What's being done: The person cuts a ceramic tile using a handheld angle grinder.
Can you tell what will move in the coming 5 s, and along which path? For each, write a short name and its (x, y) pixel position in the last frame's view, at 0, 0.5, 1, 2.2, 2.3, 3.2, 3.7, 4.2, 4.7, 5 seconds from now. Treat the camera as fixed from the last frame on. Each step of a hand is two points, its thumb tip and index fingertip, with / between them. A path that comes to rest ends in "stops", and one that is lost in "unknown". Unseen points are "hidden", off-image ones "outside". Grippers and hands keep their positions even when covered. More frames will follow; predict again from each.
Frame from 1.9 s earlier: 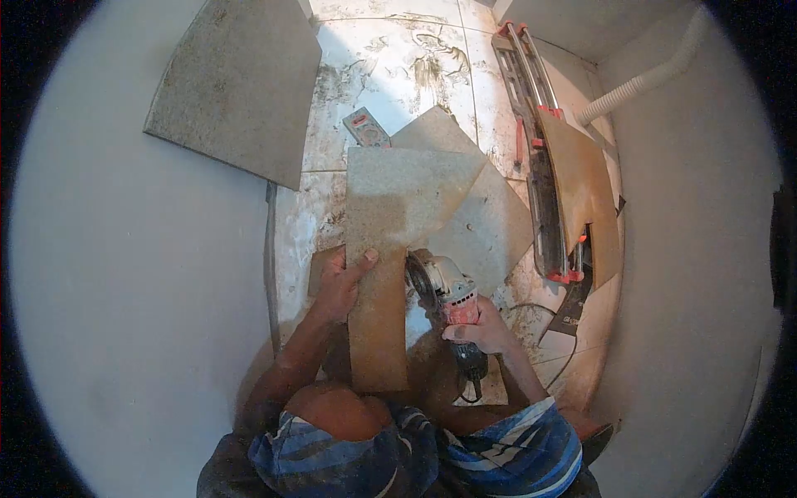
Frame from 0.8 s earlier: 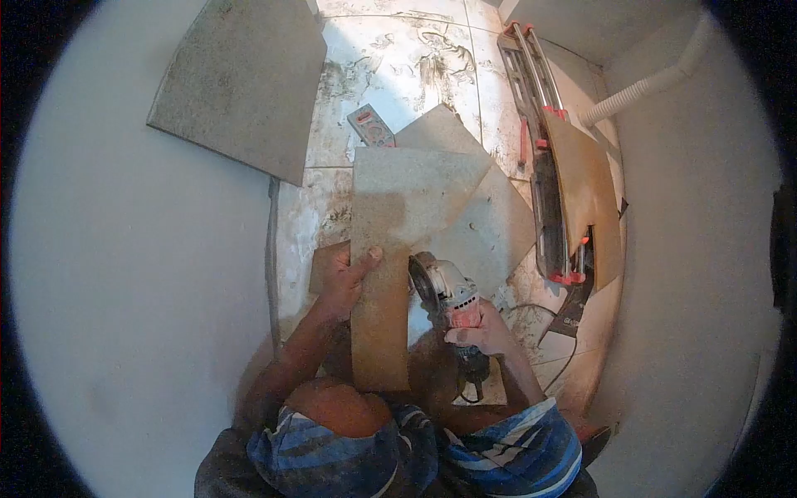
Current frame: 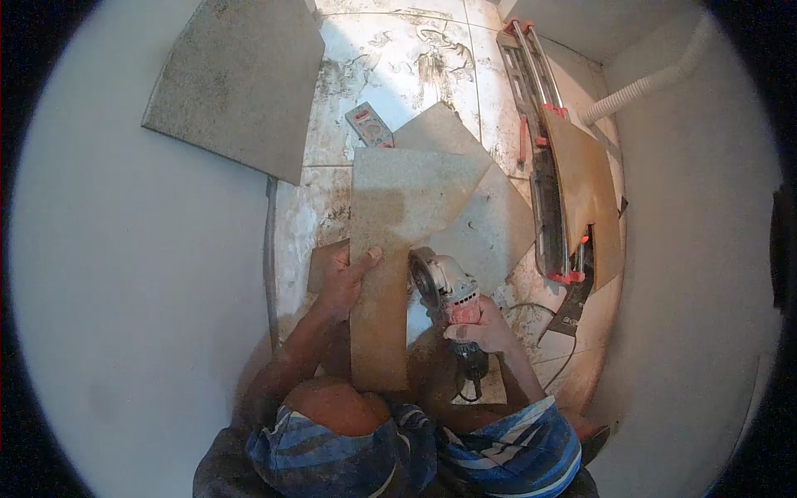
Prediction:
L-shaped beige ceramic tile: (391, 234) (392, 233) (391, 232) (391, 232) (391, 232) (391, 232) (385, 221) (379, 189) (378, 173) (378, 163)
red and black angle grinder: (461, 306) (461, 304) (460, 305) (458, 306) (457, 306) (458, 306) (457, 310) (458, 315) (459, 321) (460, 324)
left hand: (379, 254)/(381, 242) (377, 252)/(379, 238) (376, 250)/(381, 243) (377, 248)/(383, 241) (375, 247)/(381, 240) (376, 247)/(384, 241) (372, 239)/(376, 233) (363, 205)/(372, 205) (365, 186)/(371, 188) (364, 172)/(371, 179)
right hand: (450, 333)/(448, 307) (448, 330)/(449, 307) (447, 332)/(447, 304) (445, 331)/(445, 305) (444, 331)/(444, 304) (446, 333)/(446, 300) (446, 340)/(447, 291) (446, 340)/(446, 313) (449, 345)/(446, 316) (451, 350)/(447, 312)

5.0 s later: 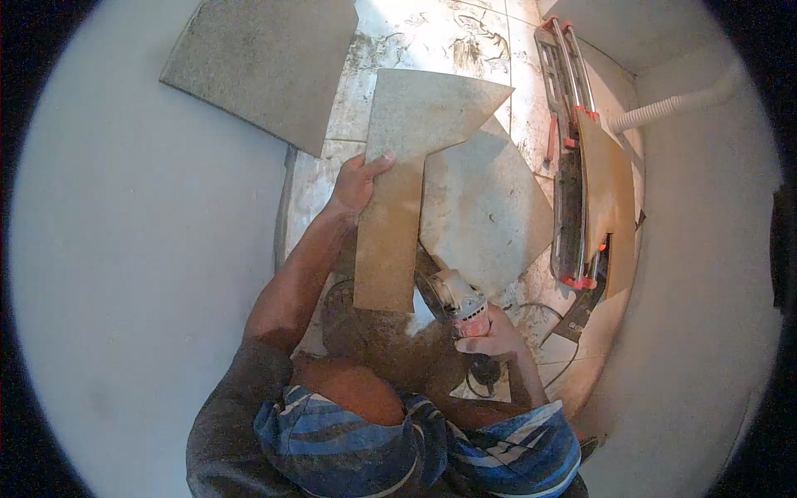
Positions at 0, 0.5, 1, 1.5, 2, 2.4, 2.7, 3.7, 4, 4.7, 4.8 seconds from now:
L-shaped beige ceramic tile: (406, 146) (407, 140) (410, 137) (409, 136) (394, 133) (394, 180) (391, 209) (399, 215) (394, 213) (400, 214) (400, 216)
red and black angle grinder: (471, 320) (473, 325) (473, 329) (474, 334) (479, 328) (508, 289) (515, 264) (490, 255) (488, 256) (478, 248) (479, 246)
left hand: (391, 155)/(397, 161) (392, 145)/(403, 147) (396, 143)/(404, 145) (396, 138)/(405, 141) (378, 138)/(391, 140) (381, 201)/(389, 182) (366, 217)/(382, 201) (381, 236)/(390, 220) (377, 233)/(384, 216) (383, 233)/(390, 225) (383, 233)/(391, 226)
right hand: (458, 345)/(458, 306) (461, 354)/(457, 316) (461, 357)/(460, 326) (462, 359)/(461, 327) (468, 352)/(469, 319) (494, 302)/(493, 289) (500, 272)/(501, 256) (467, 265)/(475, 247) (467, 267)/(468, 260) (455, 259)/(457, 253) (457, 255)/(459, 251)

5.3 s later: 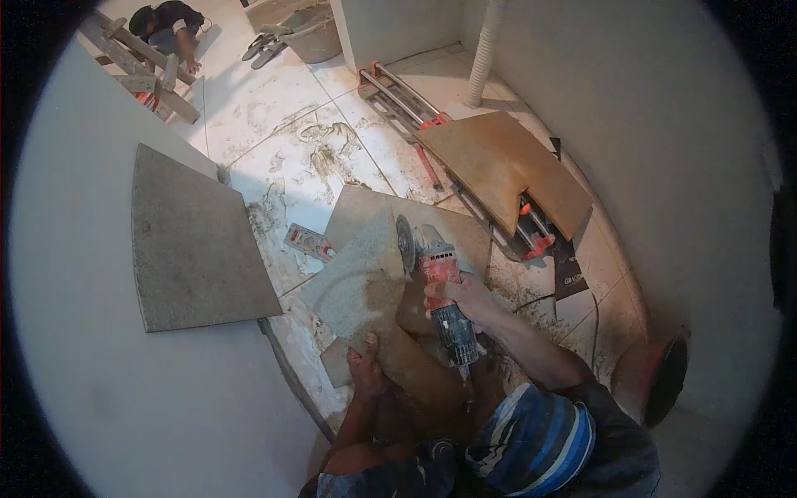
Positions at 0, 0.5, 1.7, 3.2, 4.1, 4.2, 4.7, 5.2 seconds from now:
L-shaped beige ceramic tile: (375, 314) (374, 315) (371, 310) (372, 311) (365, 289) (364, 288) (359, 281) (345, 278)
red and black angle grinder: (441, 271) (438, 267) (438, 270) (438, 255) (437, 284) (437, 285) (439, 292) (445, 287)
left hand: (373, 335)/(372, 328) (369, 336)/(373, 328) (368, 331)/(370, 324) (370, 334)/(371, 326) (364, 311)/(361, 303) (361, 309)/(358, 302) (357, 301)/(354, 295) (337, 297)/(342, 286)
right hand: (429, 289)/(429, 287) (427, 282)/(429, 281) (426, 288)/(423, 282) (426, 272)/(423, 266) (428, 301)/(427, 303) (428, 303)/(428, 304) (431, 309)/(430, 310) (439, 304)/(435, 299)

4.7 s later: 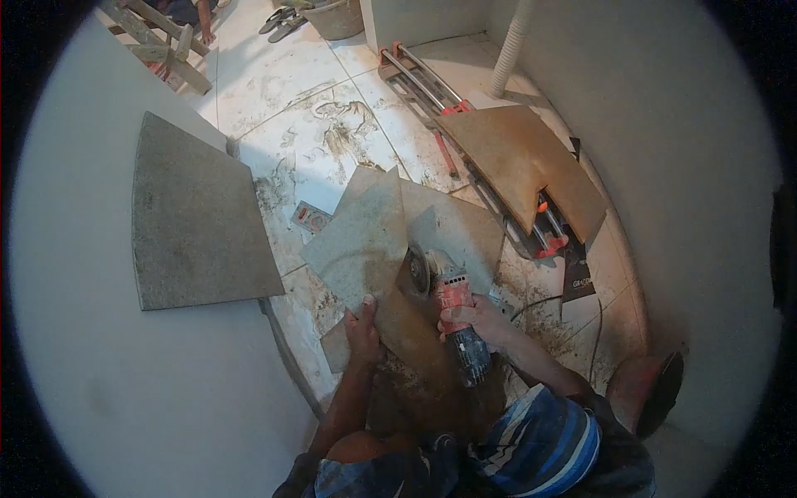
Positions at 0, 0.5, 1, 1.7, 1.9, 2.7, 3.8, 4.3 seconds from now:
red and black angle grinder: (456, 296) (463, 291) (457, 283) (461, 293) (458, 299) (471, 295) (467, 304) (474, 306)
left hand: (369, 298)/(367, 290) (349, 292)/(354, 280) (353, 293)/(362, 282) (361, 291)/(362, 281) (356, 291)/(360, 279) (365, 291)/(368, 284) stops
right hand: (445, 314)/(444, 314) (454, 309)/(451, 302) (443, 303)/(444, 281) (453, 315)/(447, 293) (450, 318)/(445, 296) (464, 313)/(458, 295) (462, 324)/(458, 305) (471, 330)/(461, 310)

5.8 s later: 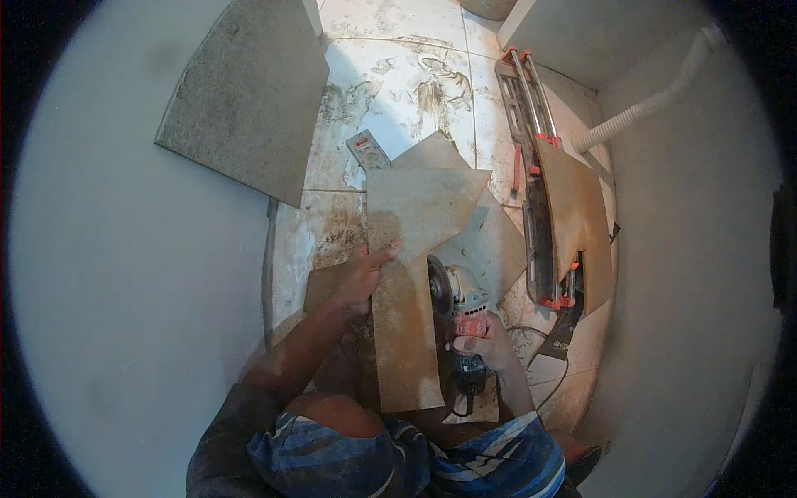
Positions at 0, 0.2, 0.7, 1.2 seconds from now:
L-shaped beige ceramic tile: (407, 247) (403, 245) (396, 244) (399, 225)
left hand: (396, 242)/(399, 241) (390, 242)/(396, 241) (384, 244)/(392, 246) (387, 224)/(394, 223)

